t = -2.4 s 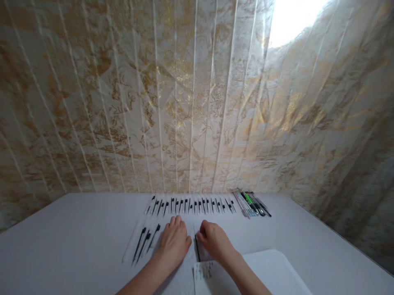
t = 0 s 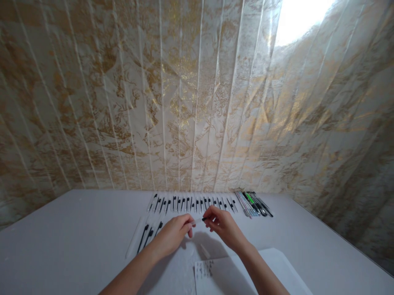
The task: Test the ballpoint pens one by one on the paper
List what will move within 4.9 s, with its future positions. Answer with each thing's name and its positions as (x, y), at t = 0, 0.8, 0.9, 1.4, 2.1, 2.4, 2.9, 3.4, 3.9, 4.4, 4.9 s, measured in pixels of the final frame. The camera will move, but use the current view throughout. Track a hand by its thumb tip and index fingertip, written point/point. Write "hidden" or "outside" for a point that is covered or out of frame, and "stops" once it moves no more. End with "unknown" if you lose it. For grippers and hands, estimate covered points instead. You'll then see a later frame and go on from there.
clear ballpoint pen barrel: (196, 221) (198, 224) (198, 224) (199, 222) (199, 223) (198, 223) (199, 222) (200, 206) (230, 219) (240, 263) (236, 261)
black pen end plug: (204, 220) (205, 222) (205, 222) (206, 221) (206, 222) (204, 221) (205, 221) (202, 199) (229, 230) (261, 268) (255, 258)
left hand: (192, 225)/(194, 233) (194, 230)/(200, 231) (194, 230)/(200, 229) (194, 229)/(200, 227) (195, 229)/(201, 228) (195, 228)/(200, 229) (196, 227)/(202, 229) (200, 211)/(202, 214) (206, 254)/(212, 252) (195, 252)/(192, 261) (185, 271)/(202, 277)
right hand: (207, 221)/(206, 221) (205, 217)/(209, 228) (206, 215)/(211, 229) (204, 214)/(209, 228) (206, 212)/(211, 230) (204, 215)/(209, 228) (205, 214)/(211, 228) (205, 211)/(203, 219) (218, 221)/(214, 227) (219, 259)/(221, 262) (216, 260)/(219, 268)

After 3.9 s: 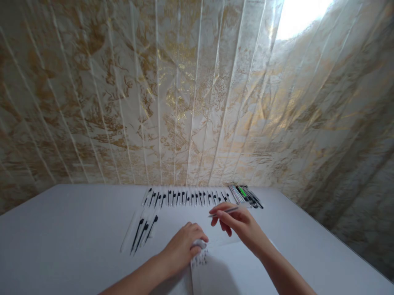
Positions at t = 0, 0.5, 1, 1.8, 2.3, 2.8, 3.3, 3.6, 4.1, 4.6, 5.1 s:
clear ballpoint pen barrel: (227, 211) (234, 251) (230, 249) (233, 259) (230, 249) (230, 250) (233, 255) (233, 253) stops
black pen end plug: (224, 221) (253, 255) (248, 247) (252, 272) (247, 246) (246, 244) (252, 261) (250, 252) (247, 254) stops
left hand: (202, 244)/(208, 242) (191, 243)/(189, 252) (181, 261)/(197, 265) (182, 262)/(192, 275) (176, 265)/(194, 267) (176, 265)/(196, 266) (181, 260)/(195, 265) (184, 257)/(196, 265) stops
right hand: (215, 214)/(211, 219) (214, 249)/(216, 251) (212, 250)/(214, 257) (214, 247)/(212, 251) (212, 249)/(216, 257) (212, 248)/(216, 261) (213, 249)/(213, 253) (214, 251)/(217, 259) stops

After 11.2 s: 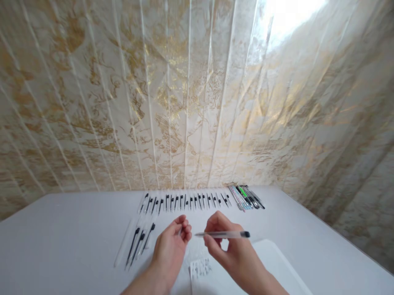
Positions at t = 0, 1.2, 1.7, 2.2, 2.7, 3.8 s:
clear ballpoint pen barrel: (223, 234) (199, 227) (233, 190) (259, 200) stops
black pen end plug: (246, 234) (203, 222) (227, 182) hidden hidden hidden
left hand: (184, 225)/(184, 219) (192, 225)/(201, 222) (223, 288)/(230, 259) unknown
right hand: (207, 238)/(207, 240) (197, 232)/(196, 242) (235, 200)/(237, 208) (257, 192)/(259, 196) (258, 195)/(260, 193) (205, 243)/(200, 238)

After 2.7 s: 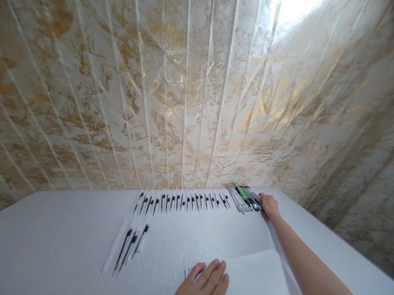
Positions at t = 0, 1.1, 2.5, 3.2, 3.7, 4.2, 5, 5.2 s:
clear ballpoint pen barrel: (137, 243) hidden hidden hidden hidden (161, 239) (160, 238) (170, 232)
black ink refill: (140, 242) (140, 242) (140, 242) (169, 254) (173, 222) (172, 225) hidden hidden
black pen end plug: hidden hidden (169, 255) (169, 255) (169, 255) (169, 255) (175, 241) (177, 238)
left hand: outside/(226, 278) (164, 263)/(155, 235) (163, 247)/(165, 238) (141, 262)/(148, 262) (149, 254)/(148, 261) (162, 246)/(157, 254) (159, 241)/(155, 252) (165, 241)/(163, 251)
right hand: (257, 197)/(259, 194) (200, 248)/(195, 242) (184, 245)/(180, 244) (168, 246)/(170, 243) (176, 220)/(175, 220) (178, 217)/(179, 217) (178, 223)/(175, 225) (182, 220)/(182, 221)

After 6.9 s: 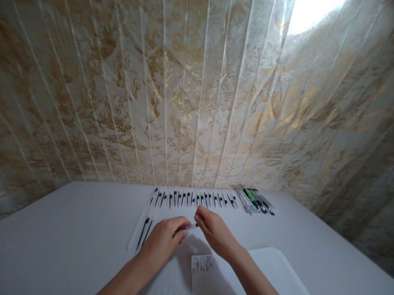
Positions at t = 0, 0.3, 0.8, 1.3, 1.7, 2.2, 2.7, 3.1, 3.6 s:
clear ballpoint pen barrel: (189, 227) (189, 223) (189, 224) (191, 224) (189, 221) (186, 203) (235, 248) (237, 256) (234, 256)
black pen end plug: (197, 225) (197, 219) (196, 220) (197, 221) (196, 218) (188, 195) (253, 254) (256, 258) (252, 258)
left hand: (185, 232)/(191, 234) (187, 230)/(192, 233) (186, 229)/(191, 234) (188, 229)/(193, 230) (186, 225)/(192, 225) (186, 208)/(187, 210) (190, 245)/(200, 245) (193, 253)/(191, 263) (206, 290)/outside
right hand: (196, 217)/(198, 224) (197, 214)/(200, 222) (196, 215)/(200, 225) (197, 212)/(202, 230) (197, 211)/(203, 228) (201, 204)/(198, 215) (214, 241)/(207, 244) (220, 256)/(221, 259) (218, 257)/(218, 261)

